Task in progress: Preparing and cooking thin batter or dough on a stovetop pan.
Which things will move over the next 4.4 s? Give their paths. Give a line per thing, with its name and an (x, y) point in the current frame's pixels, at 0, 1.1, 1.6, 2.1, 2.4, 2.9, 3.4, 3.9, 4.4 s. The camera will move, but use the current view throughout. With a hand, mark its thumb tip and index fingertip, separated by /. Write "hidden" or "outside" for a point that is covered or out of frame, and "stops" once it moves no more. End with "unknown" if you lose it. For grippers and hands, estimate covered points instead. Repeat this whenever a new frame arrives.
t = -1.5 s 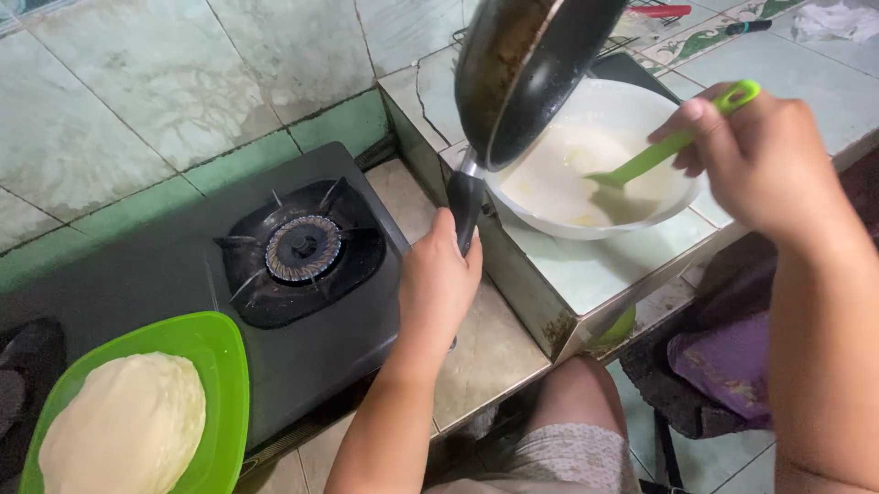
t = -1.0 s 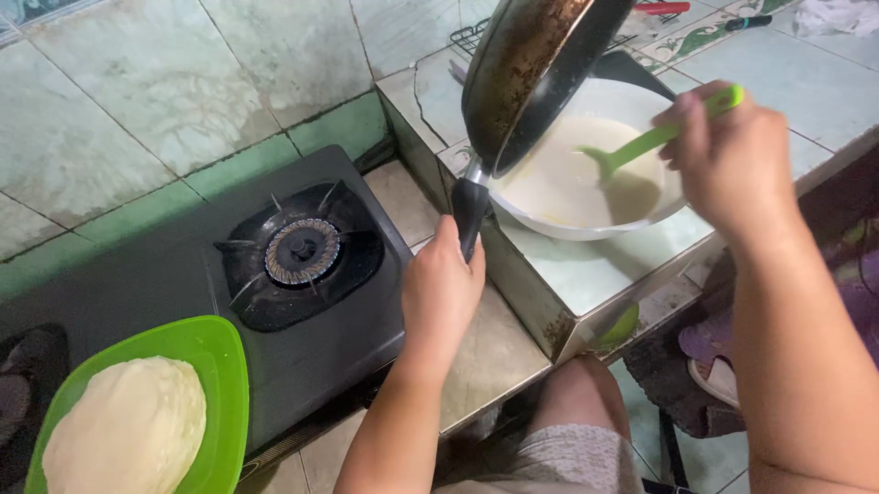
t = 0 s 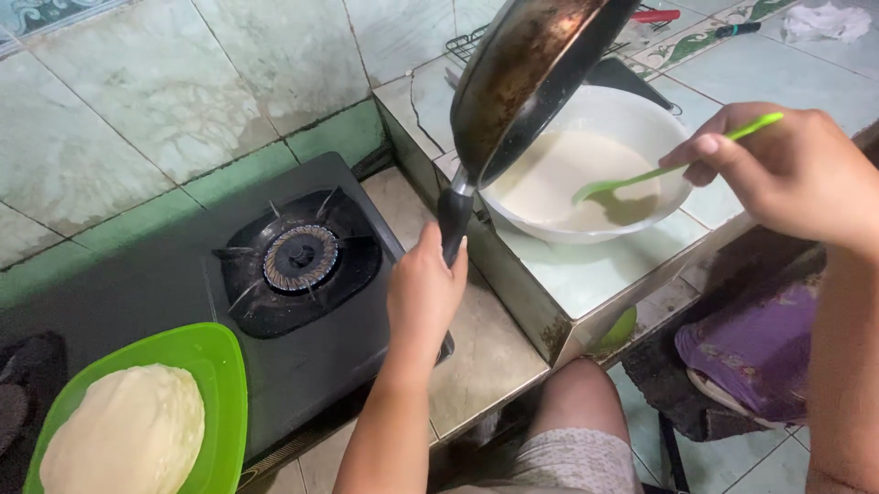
black frying pan: (529, 85) (521, 76) (536, 46) stops
green plastic spoon: (666, 169) (626, 139) (643, 125) (601, 127) (644, 155) (616, 123) (667, 114) (598, 124) (648, 104)
right hand: (695, 142)/(679, 160) (642, 81)/(632, 115) (675, 72)/(663, 98) (643, 84)/(628, 107) (704, 100)/(684, 130) (656, 86)/(652, 105) (691, 45)/(670, 97) (624, 82)/(611, 108) (684, 56)/(670, 77)

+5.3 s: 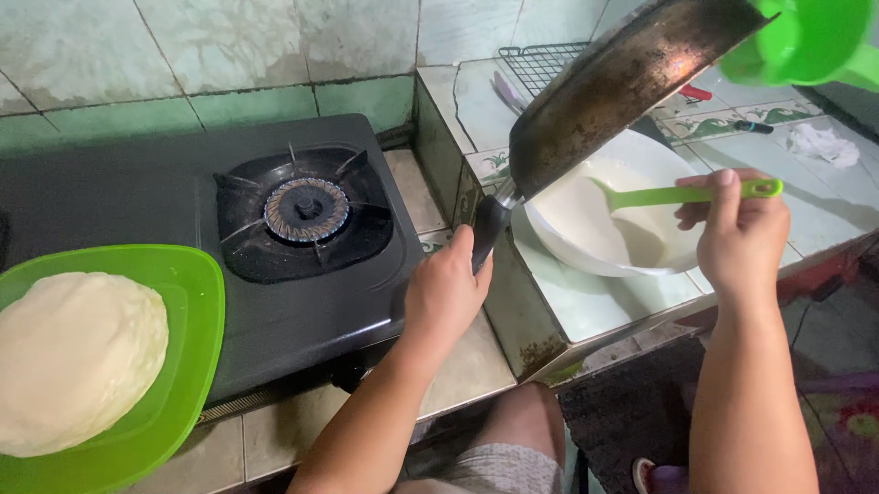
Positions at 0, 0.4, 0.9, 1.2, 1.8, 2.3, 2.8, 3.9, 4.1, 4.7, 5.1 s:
black frying pan: (618, 91) (614, 92) (618, 93) (617, 92) (616, 94) (617, 93) (622, 100) (645, 128) (646, 129) (648, 116) (653, 117)
green plastic spoon: (683, 195) (711, 214) (685, 207) (714, 206) (670, 202) (685, 206) (678, 189) (665, 214) (701, 216) (652, 195) (702, 224)
right hand: (731, 167)/(709, 182) (763, 180)/(732, 208) (736, 175)/(710, 199) (760, 176)/(728, 202) (717, 173)/(694, 194) (731, 184)/(714, 202) (707, 173)/(687, 181) (704, 188)/(673, 202) (740, 187)/(714, 201) (685, 170)/(664, 187) (741, 203)/(719, 217)

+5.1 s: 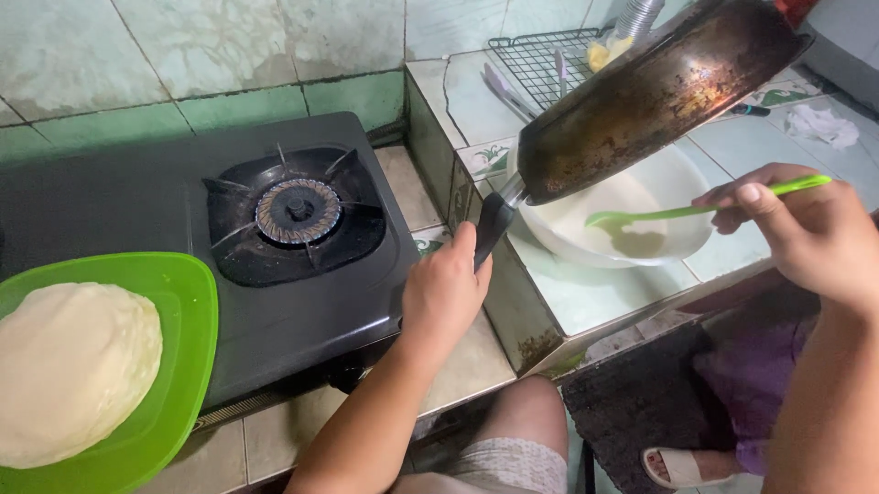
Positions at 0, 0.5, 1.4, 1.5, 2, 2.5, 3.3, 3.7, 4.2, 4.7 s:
black frying pan: (643, 103) (634, 97) (630, 95) (630, 95) (628, 94) (630, 95) (630, 95) (625, 94) (615, 89) (601, 81)
green plastic spoon: (698, 210) (648, 172) (632, 178) (639, 172) (668, 170) (634, 161) (669, 207) (696, 189) (645, 153) (692, 180)
right hand: (736, 187)/(715, 202) (681, 162)/(672, 181) (656, 152)/(638, 169) (660, 142)/(646, 162) (701, 137)/(688, 161) (651, 139)/(647, 155) (740, 168)/(712, 194) (747, 160)/(743, 184) (680, 144)/(684, 155) (726, 151)/(727, 174)

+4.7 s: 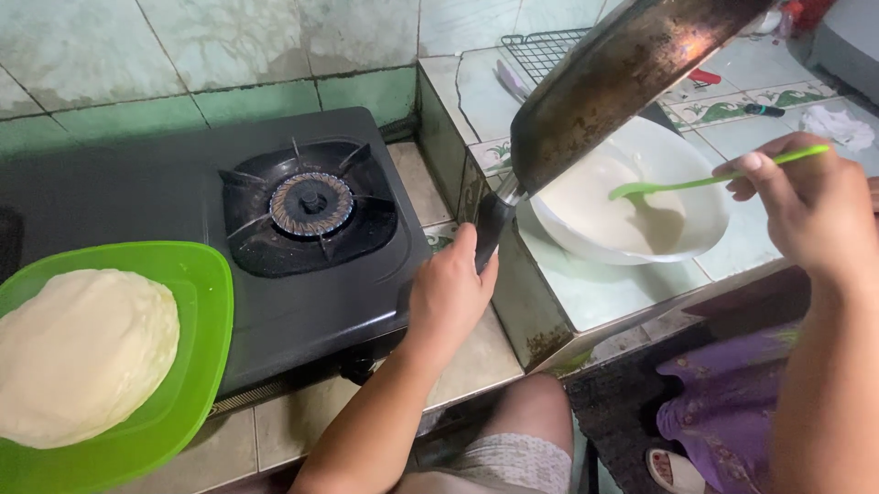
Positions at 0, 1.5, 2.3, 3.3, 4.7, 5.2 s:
black frying pan: (618, 80) (297, 185) (295, 196) (302, 184) stops
green plastic spoon: (707, 181) (651, 162) (654, 170) (673, 166) (720, 179) (708, 162)
left hand: (496, 253)/(472, 250) (351, 287)/(353, 299) (332, 264)/(334, 280) (601, 273)/(538, 191) (569, 250)/(548, 191) (570, 256)/(540, 189)
right hand: (742, 152)/(742, 175) (708, 147)/(684, 161) (716, 141)/(687, 164) (719, 136)/(697, 150) (747, 169)/(746, 174) (737, 124)/(717, 147)

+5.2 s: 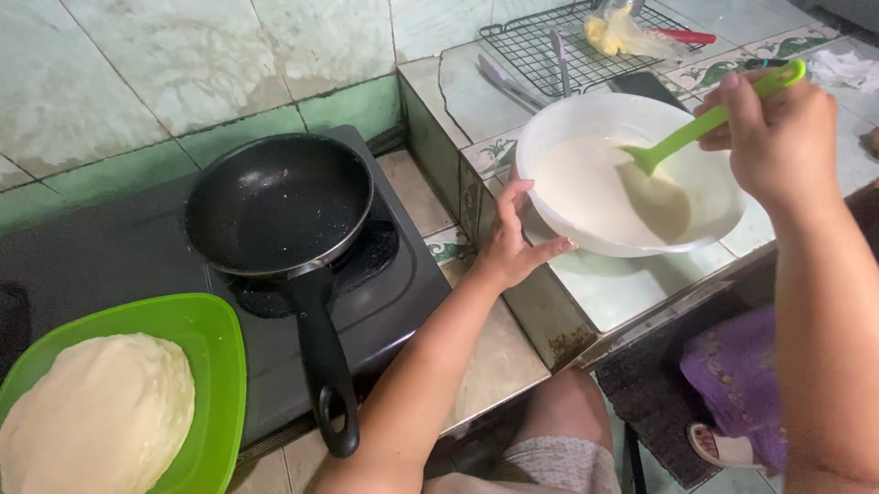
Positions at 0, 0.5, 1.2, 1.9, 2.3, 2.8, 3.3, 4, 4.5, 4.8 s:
green plastic spoon: (700, 126) (669, 136) (669, 136) (666, 128) (685, 144) (671, 130) (692, 143) (661, 136) (668, 126) (658, 136)
right hand: (725, 82)/(707, 109) (695, 77)/(677, 108) (717, 82)/(691, 110) (679, 91)/(671, 108) (712, 79)/(695, 106) (697, 88)/(680, 106) (715, 72)/(701, 109) (696, 71)/(673, 105) (682, 78)/(674, 109) (700, 76)/(677, 106)

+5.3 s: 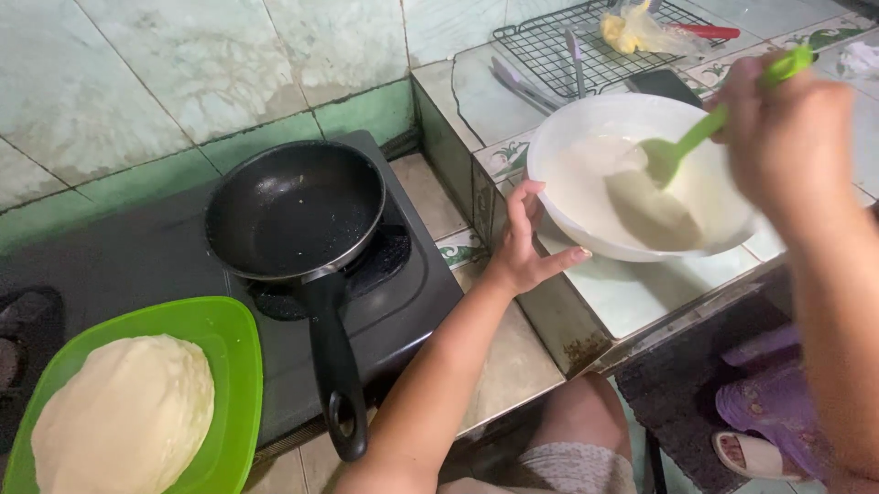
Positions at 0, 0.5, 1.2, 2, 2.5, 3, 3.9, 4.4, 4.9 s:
green plastic spoon: (707, 126) (616, 128) (722, 199) (663, 147) (679, 152) (690, 133) (730, 158) (660, 147) (706, 160)
right hand: (741, 61)/(723, 96) (629, 96)/(633, 110) (786, 151)/(759, 185) (664, 143)/(660, 142) (689, 106)/(680, 138) (711, 78)/(704, 109) (770, 106)/(748, 139) (672, 140)/(663, 142) (717, 105)/(703, 138)

